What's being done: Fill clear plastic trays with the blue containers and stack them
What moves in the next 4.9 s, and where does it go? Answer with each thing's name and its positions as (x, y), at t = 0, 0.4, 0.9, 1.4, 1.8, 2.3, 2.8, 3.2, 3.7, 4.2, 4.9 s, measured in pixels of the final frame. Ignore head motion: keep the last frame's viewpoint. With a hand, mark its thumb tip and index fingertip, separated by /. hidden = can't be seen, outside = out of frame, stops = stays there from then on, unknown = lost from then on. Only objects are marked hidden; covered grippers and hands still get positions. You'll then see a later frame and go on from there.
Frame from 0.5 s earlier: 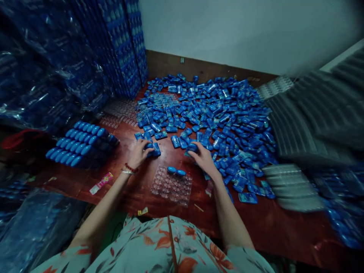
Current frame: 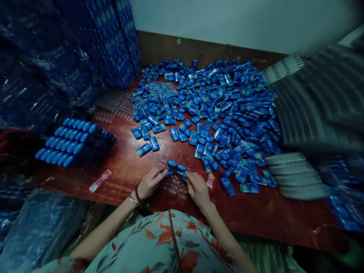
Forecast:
clear plastic tray: (172, 183) (172, 183) (172, 183) (172, 183) (172, 183) (172, 183) (172, 183) (171, 168) (168, 163) stops
blue container: (169, 172) (170, 169) (170, 162) (169, 151) stops
blue container: (182, 174) (178, 169) (178, 165) (178, 153) stops
blue container: (144, 149) (144, 149) (144, 149) (141, 150) (160, 168) (164, 171) (167, 164) (168, 160) (168, 155) stops
blue container: (154, 143) (154, 143) (154, 143) (165, 147) (179, 153) (176, 170) (176, 166) (176, 162) (177, 157) stops
blue container: hidden hidden hidden hidden hidden hidden hidden (174, 135) (174, 132) (151, 149) (167, 163)
blue container: hidden hidden hidden hidden hidden hidden hidden (182, 135) (181, 130) (194, 166) (175, 165)
left hand: (161, 176)/(169, 170) (165, 174)/(172, 169) (161, 163)/(167, 158) (144, 151)/(141, 148) (160, 168)/(160, 166) (159, 172)/(166, 170) (162, 173)/(168, 172) (163, 164)/(167, 156) (177, 137)/(175, 127) (149, 150)/(147, 146) (164, 168)/(170, 167)
right hand: (188, 179)/(182, 172) (182, 174)/(176, 172) (180, 167)/(179, 160) unknown

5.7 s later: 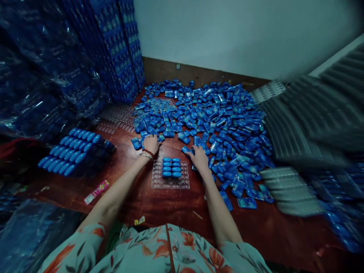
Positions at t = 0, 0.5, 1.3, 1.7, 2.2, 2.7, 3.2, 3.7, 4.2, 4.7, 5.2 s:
blue container: (159, 139) (145, 167) (163, 179) (165, 177) (164, 176) (162, 175) (163, 174) stops
blue container: (188, 151) (195, 168) (180, 183) (176, 180) (174, 179) (172, 177) (174, 176) stops
blue container: hidden hidden hidden hidden hidden hidden hidden hidden (206, 162) (207, 164) (211, 178)
left hand: (161, 141)/(157, 138) (143, 169)/(141, 163) (161, 183)/(164, 183) (164, 184)/(166, 183) (166, 184)/(168, 184) (157, 179)/(165, 174) (161, 178)/(163, 177) (164, 180)/(167, 178) (193, 173)/(198, 170) (201, 148)/(201, 148) (166, 180)/(164, 175)
right hand: (189, 150)/(191, 148) (201, 167)/(202, 167) (185, 183)/(186, 177) (187, 186)/(179, 178) (176, 182)/(171, 182) (178, 181)/(170, 178) (176, 181)/(169, 178) (175, 182)/(170, 172) (211, 158)/(208, 155) (205, 166)/(205, 157) (207, 179)/(208, 171)

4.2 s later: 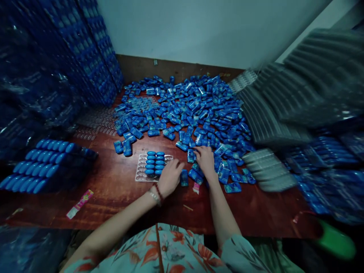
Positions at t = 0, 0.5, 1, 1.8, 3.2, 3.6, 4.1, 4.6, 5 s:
blue container: hidden hidden (148, 178) (149, 184) (147, 188) (140, 183) (148, 181) (148, 177) (149, 176)
blue container: (191, 155) (192, 157) (195, 171) (161, 180) (165, 174) (159, 173) stops
left hand: (179, 168)/(183, 165) (185, 143)/(186, 143) (149, 180)/(148, 175) (145, 190)/(153, 183) (145, 186)/(145, 185) (139, 184)/(140, 180) (146, 184)/(150, 179) (143, 184)/(150, 183) (155, 183)/(156, 168)
right hand: (195, 151)/(193, 148) (191, 160)/(190, 151) (192, 172)/(193, 164) (163, 182)/(158, 179) (159, 181)/(159, 182) (197, 217)/(198, 217) (214, 225)/(212, 226) (190, 179)/(189, 175) (194, 174)/(192, 169)

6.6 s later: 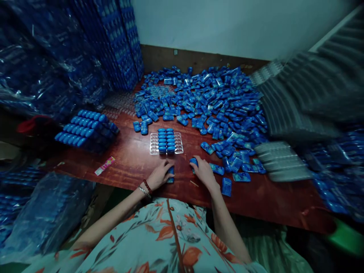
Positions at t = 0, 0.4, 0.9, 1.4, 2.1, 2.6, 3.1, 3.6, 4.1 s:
blue container: (170, 174) (168, 168) (166, 167) (154, 161) (153, 131) stops
blue container: (194, 163) (186, 169) (184, 171) (194, 149) (178, 132) stops
blue container: hidden hidden hidden (144, 127) (144, 127) (144, 127) (145, 129) (142, 139) (147, 137)
blue container: hidden hidden hidden hidden hidden hidden (181, 118) (188, 127) (194, 141)
left hand: (173, 173)/(175, 165) (166, 164)/(165, 162) (162, 167)/(165, 158) (149, 161)/(153, 156) (151, 132)/(153, 129) (153, 131)/(156, 132) (146, 126)/(145, 123) (142, 136)/(142, 136) (143, 137)/(142, 131)
right hand: (191, 162)/(191, 157) (187, 163)/(186, 162) (186, 165)/(182, 162) (196, 149)/(194, 148) (183, 132)/(177, 130) (180, 130)/(175, 132) (187, 121)/(184, 120) (184, 129)/(188, 125) (193, 143)/(197, 139)

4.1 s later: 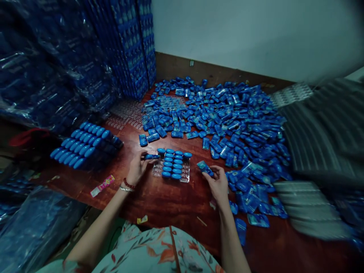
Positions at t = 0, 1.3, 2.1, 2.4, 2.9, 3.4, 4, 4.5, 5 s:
blue container: (152, 157) (158, 155) (161, 154) stops
blue container: (205, 169) (186, 159) hidden hidden hidden (189, 161) stops
blue container: (143, 140) (143, 140) (143, 141) (142, 147) (148, 165) (156, 162) (159, 161) (161, 158) (161, 158)
blue container: (153, 137) (153, 137) (153, 137) (153, 140) (151, 140) (166, 121) (187, 165) stops
blue container: hidden hidden hidden hidden hidden hidden (165, 134) (165, 134) (154, 143)
blue container: hidden hidden hidden hidden hidden hidden (177, 134) (177, 134) (192, 138)
left hand: (148, 159)/(148, 151) (154, 160)/(163, 153) (148, 146)/(144, 134) (143, 150)/(143, 141) (148, 165)/(148, 160) (152, 166)/(157, 161) (154, 163)/(162, 161) (161, 165)/(166, 165) (165, 136)/(164, 134)
right hand: (204, 172)/(209, 166) (191, 162)/(186, 158) (160, 138)/(156, 136) (158, 137)/(153, 135) (159, 138)/(152, 135) (167, 127)/(164, 122) (191, 168)/(185, 164) (189, 170)/(184, 167) (181, 134)/(177, 132)

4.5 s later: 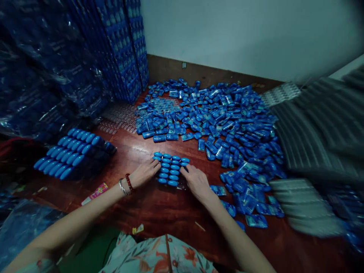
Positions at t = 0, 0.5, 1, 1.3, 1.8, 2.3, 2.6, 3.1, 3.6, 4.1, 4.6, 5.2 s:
blue container: (160, 138) (149, 147) (136, 158) (146, 168) (154, 168) hidden hidden hidden (156, 167) stops
blue container: (172, 137) (187, 142) (204, 146) (187, 177) (182, 176) (185, 174) stops
blue container: hidden hidden hidden hidden hidden (191, 138) (193, 135) (178, 136) (147, 172) (154, 171) stops
blue container: hidden hidden hidden hidden (202, 145) (202, 145) (202, 144) (209, 160) (186, 181) stops
left hand: (156, 171)/(161, 170) (160, 140)/(159, 138) (137, 160)/(137, 157) (140, 172)/(144, 166) (152, 170)/(156, 172) (154, 163)/(163, 157) (190, 140)/(194, 135) (178, 138)/(180, 135) (144, 175)/(147, 171) (147, 175)/(154, 170) (153, 177)/(162, 176) (151, 177)/(162, 172)
right hand: (185, 175)/(180, 171) (175, 138)/(171, 135) (200, 152)/(200, 143) (193, 183)/(190, 177) (185, 180)/(178, 178) (198, 170)/(194, 160) (201, 143)/(202, 137) (206, 163)/(209, 154) (193, 186)/(185, 178) (193, 185)/(184, 185) (186, 184)/(181, 186) (212, 151)/(213, 148)

